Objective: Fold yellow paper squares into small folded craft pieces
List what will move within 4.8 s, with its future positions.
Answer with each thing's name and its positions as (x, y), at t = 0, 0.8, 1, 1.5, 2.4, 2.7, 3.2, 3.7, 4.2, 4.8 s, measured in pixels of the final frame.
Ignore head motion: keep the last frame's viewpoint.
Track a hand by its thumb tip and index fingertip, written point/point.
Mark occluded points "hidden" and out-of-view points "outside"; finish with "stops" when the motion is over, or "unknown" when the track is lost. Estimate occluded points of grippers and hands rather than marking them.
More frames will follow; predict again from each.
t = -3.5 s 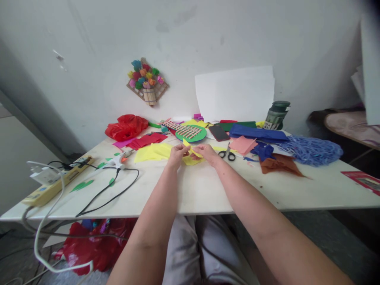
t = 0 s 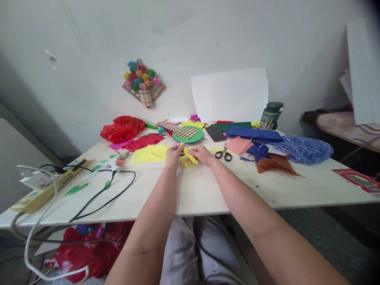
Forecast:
narrow folded yellow paper piece: (189, 156) (184, 150) (186, 146) (206, 138) (202, 153) hidden hidden hidden hidden hidden
yellow paper square: (187, 162) (187, 162) (187, 162) (187, 162) (183, 149) (184, 150) (189, 152) (189, 150) (192, 157) (191, 167)
left hand: (185, 143)/(184, 148) (180, 143)/(179, 147) (176, 142)/(176, 145) (180, 150)/(171, 150) (175, 146)/(171, 136) (176, 146)/(172, 134) (175, 147)/(173, 138) (182, 147)/(181, 147) (166, 138)/(177, 145) (188, 156)/(186, 156)
right hand: (187, 151)/(188, 156) (187, 153)/(190, 156) (190, 149)/(192, 152) (208, 141)/(209, 138) (205, 144)/(206, 148) (200, 138)/(197, 147) (196, 146)/(199, 148) (197, 145)/(198, 146) (196, 150)/(197, 150) (194, 155)/(194, 154)

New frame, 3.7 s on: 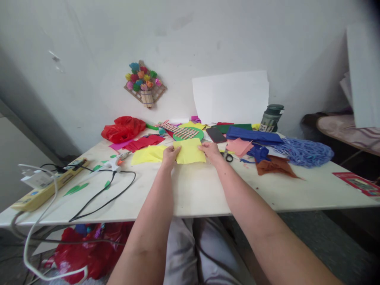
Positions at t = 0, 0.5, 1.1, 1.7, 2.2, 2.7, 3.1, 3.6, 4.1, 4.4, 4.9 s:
yellow paper square: (190, 151) (192, 159) (191, 168) (192, 166) (192, 166) (191, 164) (191, 167) (191, 167) (191, 167) (192, 167) (191, 155)
left hand: (182, 148)/(181, 148) (167, 139)/(178, 146) (188, 157)/(186, 158) (188, 158)/(188, 155) (185, 156)/(187, 151) (185, 155)/(188, 153) (186, 157)/(190, 153) (189, 157)/(187, 159) (190, 157)/(188, 160) (190, 156)/(190, 159) (183, 147)/(184, 150)
right hand: (198, 147)/(199, 147) (197, 151)/(197, 151) (195, 156)/(195, 155) (195, 156)/(192, 152) (198, 155)/(194, 151) (195, 153)/(194, 152) (194, 156)/(192, 151) (196, 147)/(193, 153) (194, 154)/(196, 156) (194, 153)/(196, 156) (203, 140)/(195, 144)

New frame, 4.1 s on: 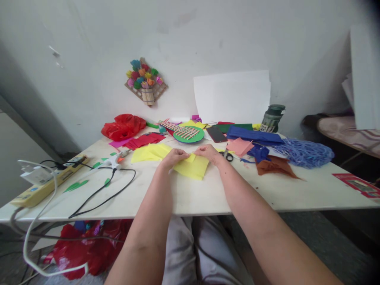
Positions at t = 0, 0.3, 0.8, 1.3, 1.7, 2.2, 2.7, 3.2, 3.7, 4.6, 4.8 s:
yellow paper square: (192, 165) (192, 166) (192, 153) (192, 154) (193, 154) (193, 154) (194, 154) (192, 161) stops
left hand: (190, 155)/(188, 159) (191, 155)/(190, 158) (183, 146)/(184, 149) (186, 147)/(186, 150) (187, 147)/(185, 150) (185, 146)/(186, 150) (185, 147)/(183, 154) (187, 148)/(187, 150) (183, 146)/(182, 149) stops
right hand: (194, 153)/(196, 155) (195, 152)/(197, 155) (203, 139)/(195, 143) (195, 150)/(193, 147) (194, 152)/(194, 148) (194, 152)/(194, 147) (195, 151)/(195, 147) (192, 158)/(190, 155) (193, 150)/(191, 149) (196, 150)/(192, 147) (197, 148)/(192, 148)

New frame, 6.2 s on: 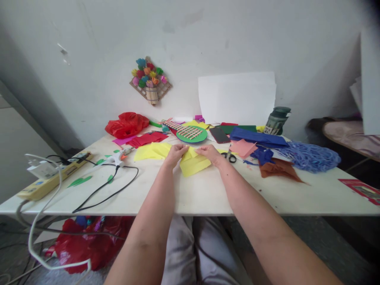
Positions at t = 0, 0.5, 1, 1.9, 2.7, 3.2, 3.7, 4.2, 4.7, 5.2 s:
yellow paper square: (194, 162) (193, 162) (193, 162) (193, 163) (195, 166) (193, 161) (192, 161) (193, 162) (192, 149) (192, 152)
left hand: (190, 147)/(187, 152) (191, 149)/(188, 153) (191, 150)/(188, 153) (192, 149)/(188, 152) (194, 150)/(189, 155) (190, 145)/(183, 152) (188, 144)/(183, 151) (190, 146)/(185, 152) (182, 141)/(180, 149) (184, 142)/(183, 148)

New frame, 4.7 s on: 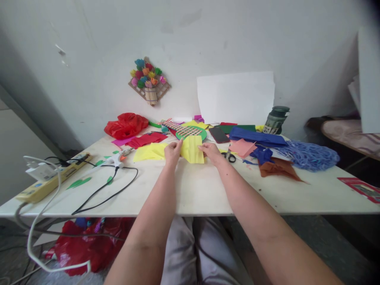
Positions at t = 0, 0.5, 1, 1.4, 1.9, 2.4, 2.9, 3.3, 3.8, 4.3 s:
yellow paper square: (192, 150) (192, 152) (192, 152) (191, 153) (191, 155) (192, 156) (191, 157) (191, 158) stops
left hand: (181, 141)/(179, 150) (183, 143)/(182, 148) (183, 143)/(182, 148) (183, 143)/(183, 146) (181, 144)/(182, 147) (183, 144)/(182, 147) (184, 143)/(182, 149) (186, 145)/(183, 149) (189, 146)/(188, 149) (192, 148)/(191, 150)
right hand: (197, 147)/(200, 150) (195, 149)/(196, 150) (195, 148)/(193, 148) (195, 148)/(192, 146) (195, 149)/(192, 144) (195, 148)/(192, 149) (194, 149)/(192, 148) (194, 150)/(192, 149) (195, 148)/(194, 150) (194, 148)/(193, 152)

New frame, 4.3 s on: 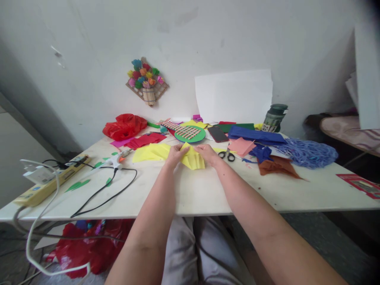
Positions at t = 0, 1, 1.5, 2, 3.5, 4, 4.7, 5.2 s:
yellow paper square: (193, 158) (193, 160) (194, 160) (195, 161) (191, 163) (188, 156) (182, 151) (186, 156)
left hand: (191, 148)/(189, 150) (191, 149)/(190, 150) (190, 148)/(189, 149) (190, 147)/(188, 150) (185, 150)/(180, 157) (180, 148)/(173, 157) (173, 145)/(174, 148) (180, 151)/(178, 153)

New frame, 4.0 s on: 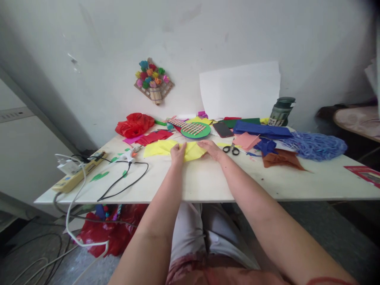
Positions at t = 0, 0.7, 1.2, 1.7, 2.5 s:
left hand: (186, 143)/(180, 151) (180, 141)/(181, 144) (187, 146)/(185, 148) (191, 148)/(186, 150) (191, 150)/(188, 149)

